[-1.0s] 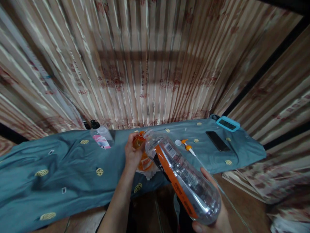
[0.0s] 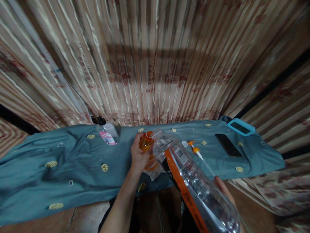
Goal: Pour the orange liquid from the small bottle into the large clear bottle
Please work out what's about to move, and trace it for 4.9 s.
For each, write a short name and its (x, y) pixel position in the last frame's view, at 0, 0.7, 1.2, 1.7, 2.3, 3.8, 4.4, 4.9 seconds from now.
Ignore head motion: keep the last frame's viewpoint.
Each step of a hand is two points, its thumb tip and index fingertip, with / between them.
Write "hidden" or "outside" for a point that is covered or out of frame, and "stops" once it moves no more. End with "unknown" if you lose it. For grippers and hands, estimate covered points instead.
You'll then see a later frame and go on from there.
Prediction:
right hand: (214, 232)/(217, 180) (210, 210)/(217, 181) (206, 216)/(216, 183) outside/(208, 190) outside/(212, 191) outside/(215, 191) outside/(213, 193) outside/(212, 192)

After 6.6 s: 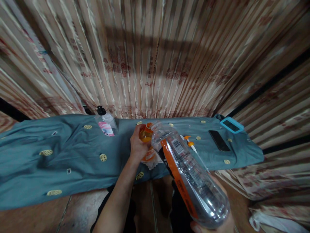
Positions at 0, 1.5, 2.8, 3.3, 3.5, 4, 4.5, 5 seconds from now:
large clear bottle with orange label: (191, 176) (192, 176) (191, 176) (189, 173) (188, 173) (189, 170) (191, 174) (192, 176)
right hand: (190, 220)/(209, 178) (194, 215)/(210, 174) (196, 214)/(212, 173) (195, 215)/(209, 172) (193, 214)/(207, 172) (192, 207)/(206, 170) (198, 214)/(210, 172) (197, 216)/(212, 173)

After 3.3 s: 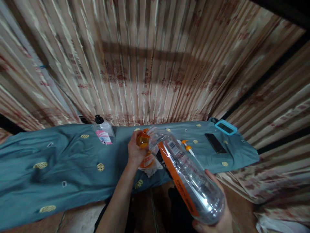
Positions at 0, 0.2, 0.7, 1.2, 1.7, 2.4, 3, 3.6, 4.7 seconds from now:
right hand: (194, 219)/(205, 174) (192, 218)/(204, 175) (191, 211)/(203, 173) (197, 218)/(207, 174) (196, 220)/(209, 175) (195, 219)/(209, 176) (194, 218)/(209, 176) (194, 220)/(210, 177) (190, 219)/(211, 178)

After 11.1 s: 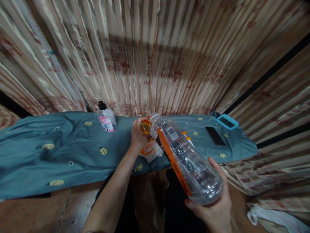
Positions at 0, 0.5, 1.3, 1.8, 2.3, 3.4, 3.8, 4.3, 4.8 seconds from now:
right hand: (185, 195)/(209, 161) (184, 195)/(210, 161) (184, 195)/(209, 161) (183, 196)/(209, 160) (183, 191)/(207, 160) (178, 190)/(205, 161) (182, 189)/(203, 162) (182, 192)/(202, 164) (180, 194)/(203, 164)

